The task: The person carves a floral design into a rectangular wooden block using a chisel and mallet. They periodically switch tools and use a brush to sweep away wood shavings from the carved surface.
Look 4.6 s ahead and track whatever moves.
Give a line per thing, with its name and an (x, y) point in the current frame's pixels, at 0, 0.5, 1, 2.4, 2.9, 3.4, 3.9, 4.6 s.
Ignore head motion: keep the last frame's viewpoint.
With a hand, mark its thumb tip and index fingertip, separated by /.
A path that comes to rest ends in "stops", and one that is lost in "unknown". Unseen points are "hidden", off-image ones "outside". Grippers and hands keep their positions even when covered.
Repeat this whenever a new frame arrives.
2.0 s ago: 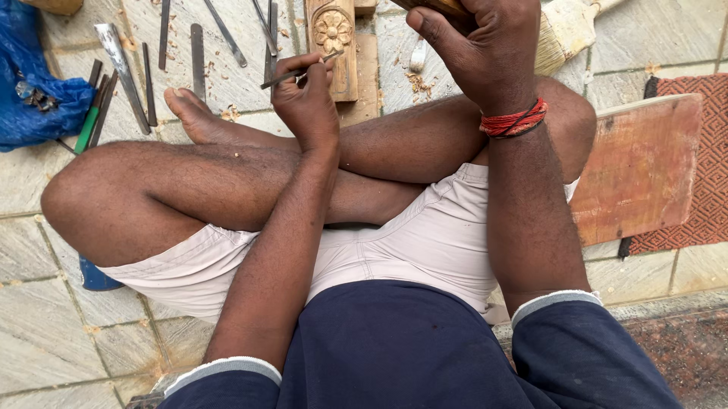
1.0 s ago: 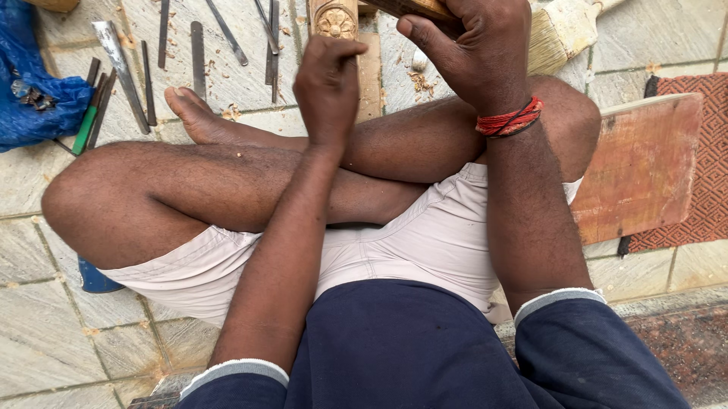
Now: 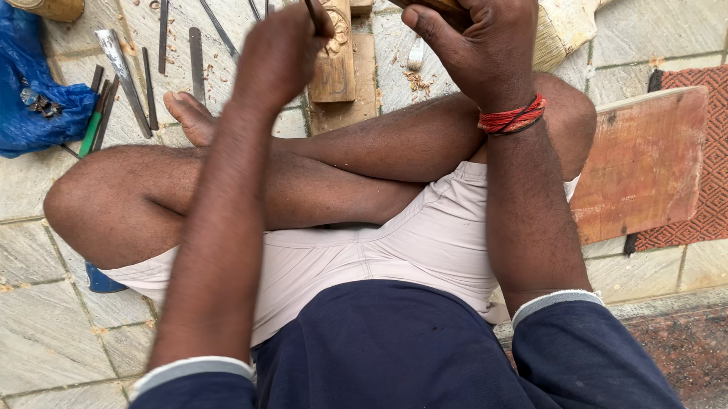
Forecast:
flat wooden mallet stick: (432, 6) (437, 3) outside outside stops
wide white-handled brush: (571, 19) (571, 19) (571, 19) (574, 13) outside (326, 4) outside outside
thin fine-tipped chisel: (314, 16) (323, 14) hidden (238, 35) (208, 49) stops
left hand: (327, 36)/(322, 34) (337, 28)/(321, 28) (278, 19)/(276, 13) (233, 47)/(222, 50) outside (219, 15)/(196, 4) (229, 20)/(198, 2) (173, 11)/(180, 11)
right hand: (419, 16)/(427, 6) (427, 15)/(434, 3) outside/(478, 6) (564, 17)/(600, 21) outside (386, 33)/(398, 9) outside outside

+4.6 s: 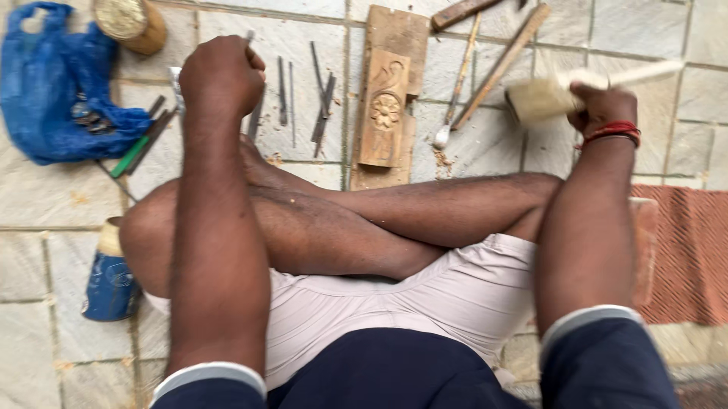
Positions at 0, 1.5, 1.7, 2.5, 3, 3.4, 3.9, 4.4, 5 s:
flat wooden mallet stick: (502, 66) (541, 43) (557, 46) (562, 48) (568, 49) (588, 83) hidden hidden (465, 90)
wide white-handled brush: (572, 89) (599, 127) stops
slim dark steel gouge: (318, 78) (318, 78) (314, 75) (293, 74) (293, 74) (331, 73) (343, 97) (351, 108) (365, 109)
left hand: (254, 74)/(259, 75) (322, 88)/(296, 94) (314, 86)/(296, 90) (287, 91)/(272, 92) (301, 91)/(290, 95) (344, 82)/(328, 58) (358, 102)/(355, 98) (363, 111)/(364, 107) (370, 119)/(368, 111)
right hand: (572, 82)/(585, 90) (502, 74)/(495, 80) (523, 61)/(513, 65) (523, 62)/(513, 61) (525, 61)/(516, 60) (554, 48)/(549, 60) (507, 85)/(508, 98) (477, 98)/(465, 114) (441, 124)/(443, 105)

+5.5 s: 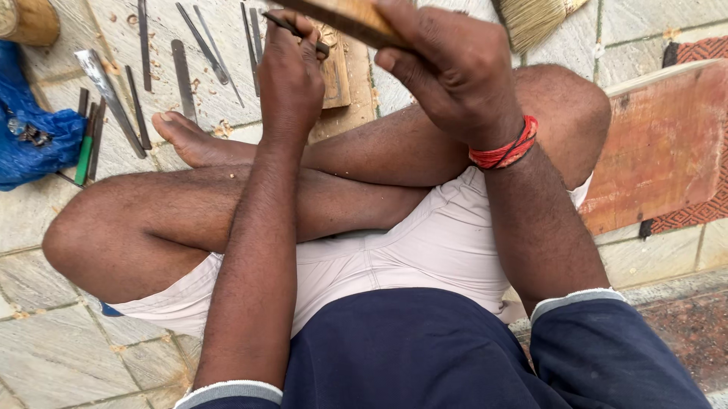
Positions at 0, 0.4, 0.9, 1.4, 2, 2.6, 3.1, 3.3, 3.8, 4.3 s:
flat wooden mallet stick: (341, 16) (326, 12) outside (417, 10) (396, 20) (328, 15) (396, 11) (399, 10) stops
slim dark steel gouge: (296, 32) (322, 34) (324, 47) (289, 24) (309, 31) (320, 39) (306, 21) (312, 21) (308, 27) (290, 17)
left hand: (310, 37)/(302, 24) (323, 44)/(317, 32) (329, 47)/(323, 32) (309, 42)/(304, 22) (321, 44)/(318, 28) (325, 50)/(321, 36) (321, 38)/(309, 22) (327, 34)/(316, 21) (324, 35)/(314, 30) (322, 29)/(314, 23)
right hand: (385, 60)/(384, 7) (377, 65)/(376, 9) (384, 51)/outside (410, 28)/outside (394, 56)/outside (373, 61)/(372, 7) (404, 29)/outside (402, 28)/outside (408, 26)/outside (406, 26)/outside

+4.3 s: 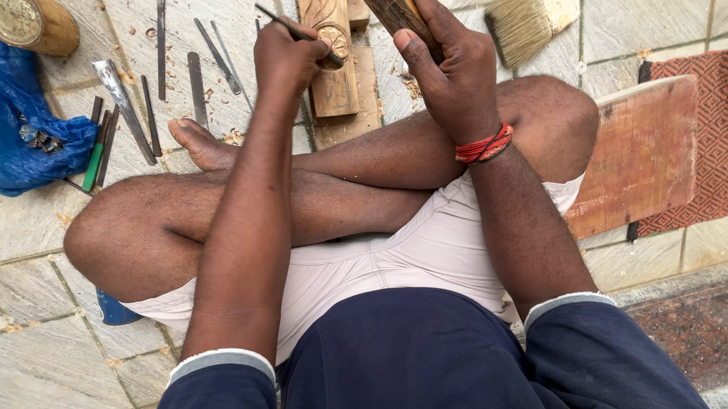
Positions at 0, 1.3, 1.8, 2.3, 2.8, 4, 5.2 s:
flat wooden mallet stick: (398, 17) (409, 18) (407, 19) (413, 7) (448, 1) outside outside
slim dark steel gouge: (296, 31) hidden (312, 48) (227, 50) (246, 54) (234, 62) (234, 62)
wide flat steel chisel: (197, 89) (197, 89) (197, 89) (197, 89) (197, 89) (197, 89) (194, 70)
left hand: (325, 41)/(318, 36) (329, 37)/(334, 36) (333, 49)/(327, 44) (248, 53)/(238, 42) (261, 49)/(251, 52) (255, 65)/(238, 58) (207, 83)/(192, 90)
right hand: (402, 34)/outside (402, 29)/outside (406, 30)/outside (410, 25)/outside (443, 4)/outside (457, 1)/outside (453, 9)/outside

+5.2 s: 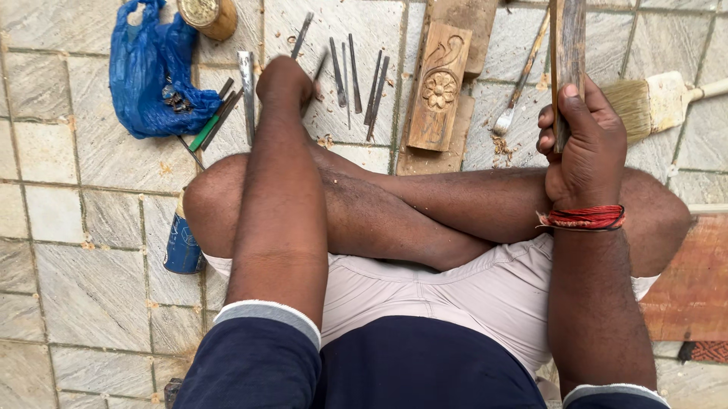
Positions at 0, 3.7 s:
left hand: (315, 91)/(300, 92) (447, 81)/(436, 72)

